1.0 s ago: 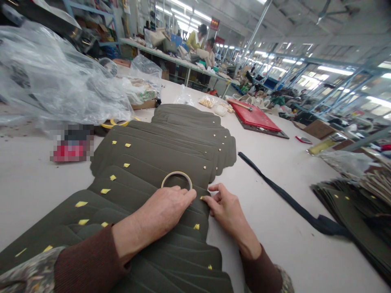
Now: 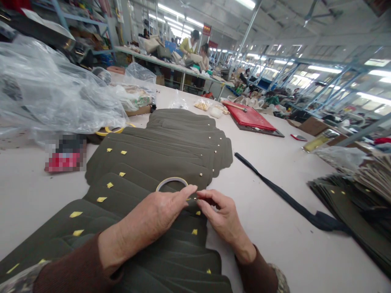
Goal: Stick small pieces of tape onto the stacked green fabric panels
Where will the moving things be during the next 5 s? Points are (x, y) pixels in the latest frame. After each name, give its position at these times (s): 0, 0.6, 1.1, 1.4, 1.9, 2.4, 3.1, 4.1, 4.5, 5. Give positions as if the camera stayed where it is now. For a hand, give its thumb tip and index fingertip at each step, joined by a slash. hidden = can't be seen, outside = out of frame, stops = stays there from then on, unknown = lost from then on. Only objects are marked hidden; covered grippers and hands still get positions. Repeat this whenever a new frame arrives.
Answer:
roll of yellow tape: (172, 190) (173, 190) (163, 180) (162, 182) (161, 184) (160, 187) (173, 190) (164, 186) stops
small yellow tape piece: hidden hidden (198, 193) (195, 199) (194, 200) hidden hidden hidden hidden hidden
left hand: (183, 204)/(195, 191) (183, 202)/(186, 208) (174, 193)/(176, 195) (174, 195)/(176, 199) (172, 196)/(175, 198) (174, 199)/(175, 202) (183, 205)/(192, 195) (173, 203)/(177, 205) stops
right hand: (201, 202)/(196, 198) (197, 204)/(193, 207) (199, 193)/(198, 196) (198, 200)/(195, 202) (200, 202)/(198, 204) (196, 201)/(194, 206) (194, 203)/(187, 204) (202, 197)/(202, 201) (200, 199)/(196, 201) (200, 200)/(197, 202)

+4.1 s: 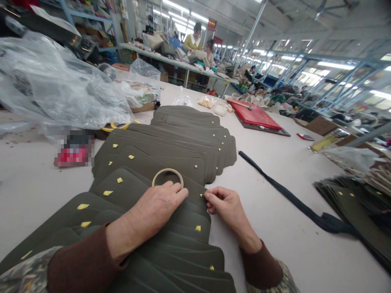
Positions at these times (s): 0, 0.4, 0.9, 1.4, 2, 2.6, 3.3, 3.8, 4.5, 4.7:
roll of yellow tape: (167, 182) (168, 182) (167, 182) (168, 180) (175, 187) (164, 171) (156, 180) (150, 190) stops
small yellow tape piece: (205, 192) (199, 195) (200, 196) (197, 208) (197, 209) (197, 210) hidden hidden hidden hidden
small yellow tape piece: hidden hidden hidden hidden hidden (196, 188) (193, 191) (182, 201) (180, 202) (180, 205)
left hand: (177, 199)/(180, 202) (178, 198)/(181, 201) (176, 197)/(181, 200) (176, 195)/(184, 192) (186, 203)/(188, 203) (179, 186)/(180, 187) (167, 191)/(172, 194) (160, 200)/(169, 199) (160, 201)/(168, 201) (163, 201)/(169, 203)
right hand: (206, 194)/(205, 198) (203, 196)/(199, 198) (203, 197)/(200, 199) (200, 202)/(198, 211) (198, 201)/(192, 206) (199, 187)/(198, 189) (195, 190)/(193, 192) (186, 202)/(182, 205) (186, 202)/(185, 207) (182, 203)/(179, 207)

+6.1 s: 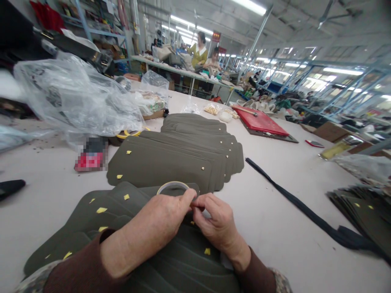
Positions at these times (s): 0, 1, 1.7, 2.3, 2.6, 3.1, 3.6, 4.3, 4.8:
roll of yellow tape: (173, 193) (158, 190) (159, 193) (157, 192) (170, 188) (178, 193) (178, 191) (173, 194) (168, 193)
small yellow tape piece: hidden (194, 192) (188, 194) (188, 197) (191, 208) (193, 221) stops
left hand: (183, 206)/(190, 206) (174, 199)/(178, 202) (171, 206)/(176, 207) (170, 200)/(176, 202) (181, 197)/(188, 196) (186, 202)/(191, 201) (188, 196)/(188, 199) (184, 213)/(186, 210) (182, 203)/(187, 202)
right hand: (198, 207)/(191, 209) (196, 192)/(195, 194) (194, 193)/(193, 190) (193, 198)/(191, 202) (198, 207)/(193, 208) (200, 203)/(193, 205) (204, 186)/(203, 190) (202, 199)/(198, 194) (203, 203)/(200, 203)

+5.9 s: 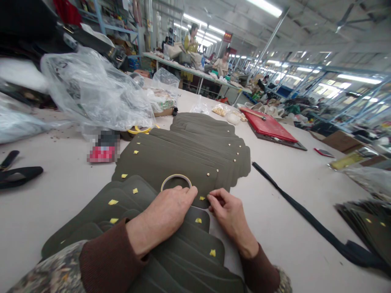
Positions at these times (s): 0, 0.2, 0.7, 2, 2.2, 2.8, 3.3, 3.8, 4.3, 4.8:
small yellow tape piece: (202, 198) (202, 198) hidden (202, 206) (202, 206) hidden hidden hidden hidden hidden
small yellow tape piece: hidden hidden hidden (213, 188) (207, 189) (213, 190) (203, 201) (202, 203) hidden hidden
left hand: (185, 200)/(192, 202) (185, 201)/(191, 202) (190, 200)/(196, 202) (192, 203)/(195, 207) (191, 202)/(193, 205) (187, 200)/(193, 204) (186, 202)/(191, 205) (185, 201)/(191, 206) (189, 197)/(194, 200) (194, 200)/(203, 187)
right hand: (209, 197)/(208, 197) (206, 202)/(204, 205) (202, 204)/(202, 211) (213, 187)/(212, 189) (211, 190)/(208, 191) (214, 190)/(213, 194) (207, 203)/(204, 206) (208, 205)/(206, 208) (204, 205)/(202, 211) (207, 201)/(201, 197)

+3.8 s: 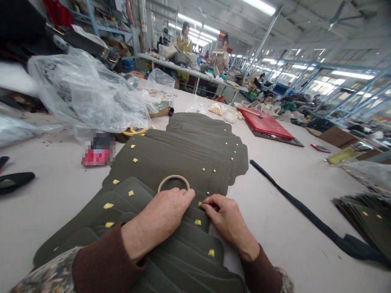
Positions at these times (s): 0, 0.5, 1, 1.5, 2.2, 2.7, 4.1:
roll of yellow tape: (174, 188) (177, 184) (181, 186) (178, 188) (172, 177) (170, 181) (159, 186)
left hand: (182, 202)/(188, 206) (186, 198)/(192, 201) (191, 201)/(200, 187) (190, 195)/(190, 200) (184, 191)/(185, 194) (180, 195)/(184, 198) (168, 195)/(176, 197)
right hand: (206, 205)/(204, 208) (202, 205)/(201, 211) (204, 201)/(198, 198) (204, 200)/(197, 201) (200, 191)/(198, 192) (199, 193)/(195, 194) (199, 202)/(197, 207)

